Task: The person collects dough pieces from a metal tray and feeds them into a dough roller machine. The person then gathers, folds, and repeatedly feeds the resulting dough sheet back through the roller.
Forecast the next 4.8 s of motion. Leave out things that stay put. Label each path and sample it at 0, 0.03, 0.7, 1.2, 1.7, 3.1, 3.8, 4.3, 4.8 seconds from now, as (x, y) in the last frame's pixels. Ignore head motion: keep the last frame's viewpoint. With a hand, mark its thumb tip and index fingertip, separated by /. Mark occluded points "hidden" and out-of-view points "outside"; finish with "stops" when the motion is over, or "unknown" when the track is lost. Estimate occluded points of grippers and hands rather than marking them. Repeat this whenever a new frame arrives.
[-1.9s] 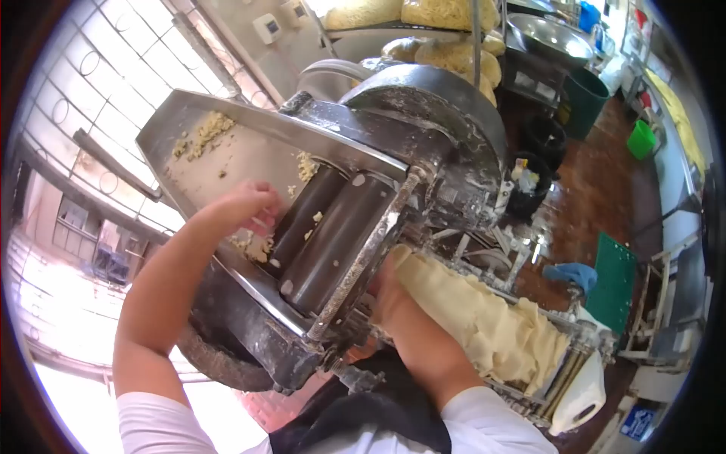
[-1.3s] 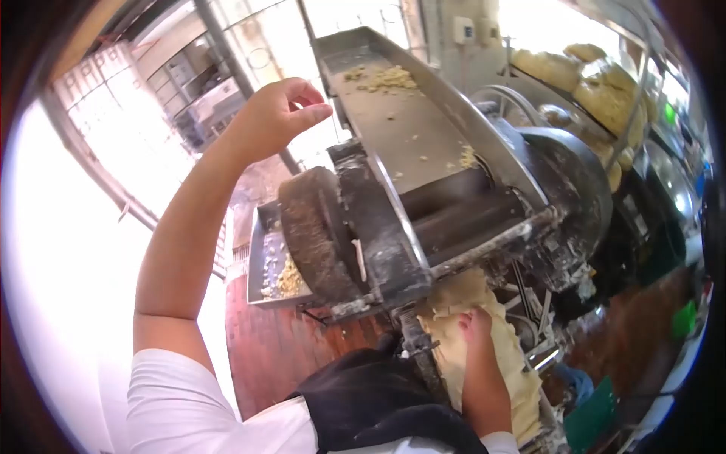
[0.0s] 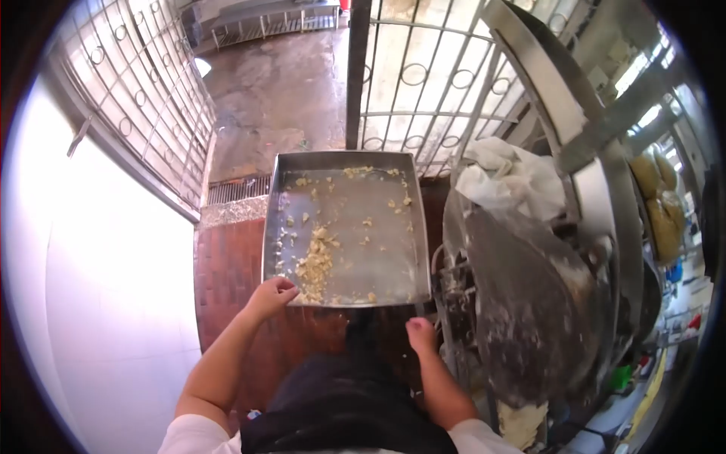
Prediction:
square metal tray: (346, 229) (346, 229) (341, 216) (323, 217) (320, 222) (339, 215) (343, 223) (350, 230) (358, 234)
pile of dough pieces: (315, 263) (315, 263) (315, 267) (304, 266) (304, 276) (324, 274) (317, 272) (327, 272) (330, 283)
left hand: (294, 291)/(290, 289) (298, 285)/(293, 283) (264, 211)/(268, 223) (231, 264)/(241, 264) (226, 261)/(235, 261) (266, 241)/(268, 256) (269, 237)/(270, 254) (272, 234)/(271, 252) (292, 256)/(285, 243)
right hand: (409, 324)/(413, 322) (402, 312)/(407, 311) (420, 221)/(425, 225) (424, 232)/(426, 225) (420, 227)/(422, 221) (351, 220)/(362, 206) (342, 256)/(343, 254) (399, 285)/(405, 288) (403, 319)/(407, 320)

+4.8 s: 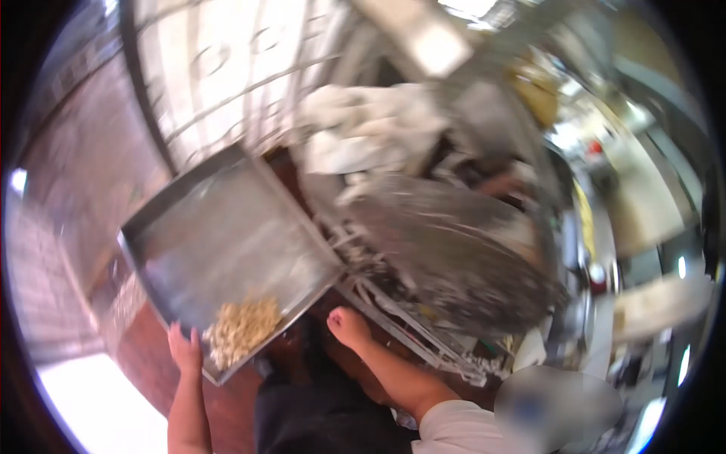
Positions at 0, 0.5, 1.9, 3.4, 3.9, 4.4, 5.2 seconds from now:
square metal tray: (230, 259) (214, 259) (219, 256) stops
white plastic scoop: hidden (544, 360) (518, 375) (241, 290) (239, 289) (235, 293) (591, 287)
pile of dough pieces: (242, 329) (254, 327) (300, 348) (217, 310) (229, 303) (239, 296) (603, 273)
handful of dough crumbs: hidden hidden hidden hidden (189, 317) (189, 317) (229, 328)
left hand: (193, 333)/(178, 325) (264, 366)/(260, 367) (363, 389)/(346, 387) (244, 311)/(249, 316) (223, 303)/(211, 300) (214, 310)/(215, 306) (216, 338)/(216, 341)
right hand: (328, 321)/(332, 319) (465, 362)/(463, 362) (534, 367)/(532, 372) (244, 321)/(258, 311) (237, 313)/(254, 306) (254, 303)/(264, 300) (660, 300)/(634, 292)

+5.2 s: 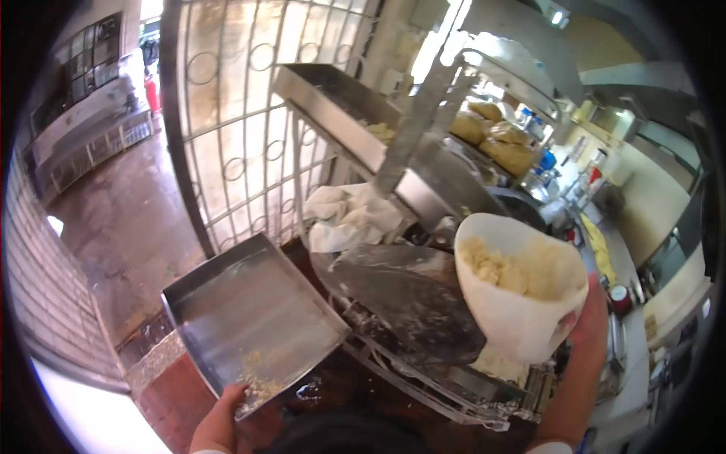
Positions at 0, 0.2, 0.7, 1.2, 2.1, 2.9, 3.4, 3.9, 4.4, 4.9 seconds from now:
square metal tray: (252, 323) (253, 320) (257, 323) (257, 323) (257, 323) (257, 323) (248, 329) (247, 330) (241, 331) (232, 333)
white plastic scoop: (522, 286) (546, 256) (506, 146) (463, 201) (290, 215) (333, 217) stops
pile of dough pieces: (516, 270) (530, 234) (427, 167) (427, 167) (427, 167) hidden hidden hidden hidden hidden
left hand: (247, 387)/(246, 391) (248, 392)/(248, 397) (280, 416)/(280, 416) (227, 375)/(235, 380) (266, 250)/(272, 253) (233, 347)/(235, 352) (209, 379)/(215, 393) stops
right hand: (590, 270)/(566, 276) (587, 224)/(580, 243) (470, 166)/(486, 156) (536, 215)/(522, 213) (378, 382)/(383, 384) (366, 377)/(374, 379) (311, 347)/(318, 346) (269, 360)/(270, 354) (253, 374)/(241, 359) (228, 363)/(219, 348)

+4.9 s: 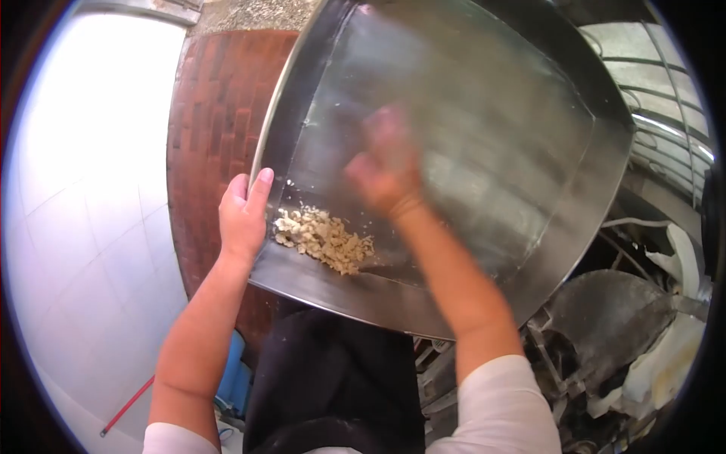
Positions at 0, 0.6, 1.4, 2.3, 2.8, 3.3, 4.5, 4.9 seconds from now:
square metal tray: (437, 159) (447, 167) (447, 163) (449, 168) (453, 159) (475, 163) stops
handful of dough crumbs: (323, 238) (325, 241) (332, 241) (305, 230) (288, 223) (422, 317) hidden hidden
left hand: (266, 172)/(256, 200) (268, 171)/(259, 199) (270, 172)/(259, 198) (272, 170)/(263, 199) (272, 171)/(267, 194) (224, 207)/(227, 204) (320, 305)/(309, 306) (263, 302)/(259, 309)
right hand: (349, 167)/(369, 123) (361, 218)/(372, 202) (377, 234)/(383, 241) (268, 237)/(278, 221) (284, 237)/(289, 224) (500, 327)/(456, 334) unknown

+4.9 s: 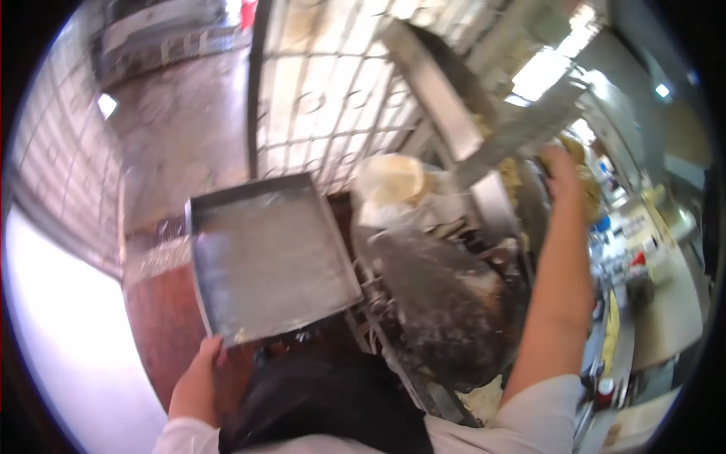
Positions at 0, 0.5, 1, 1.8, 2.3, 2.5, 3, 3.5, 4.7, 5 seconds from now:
square metal tray: (272, 259) (272, 259) (263, 267) (262, 271) stops
left hand: (221, 336)/(223, 346) (198, 321)/(204, 333) (206, 301)/(205, 310) (207, 302)/(207, 312) (207, 301)/(207, 312) (207, 302)/(208, 312) (207, 301)/(208, 311) (206, 301)/(207, 311) (207, 302)/(209, 315) (205, 299)/(210, 309)
right hand: (550, 145)/(548, 145) (285, 137)/(287, 132) (307, 264)/(300, 270) (239, 334)/(244, 334) (223, 302)/(222, 308) (212, 289)/(211, 293) (253, 319)/(258, 320) (221, 334)/(224, 335) stops

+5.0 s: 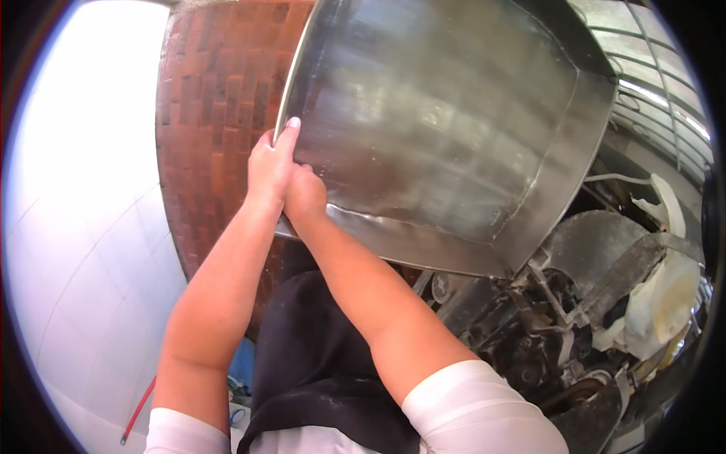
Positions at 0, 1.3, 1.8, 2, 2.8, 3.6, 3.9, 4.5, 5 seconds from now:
square metal tray: (442, 123) (494, 142) (489, 126) (489, 126) (445, 123) (445, 121) (442, 115) (477, 111) (484, 114)
left hand: (294, 120)/(293, 131) (307, 146)/(300, 159) (218, 225)/(216, 244) (228, 216)/(234, 238) (284, 153)/(277, 153) (285, 154)/(280, 156) (283, 154)/(281, 156) (280, 151)/(277, 156) (206, 264)/(210, 282)

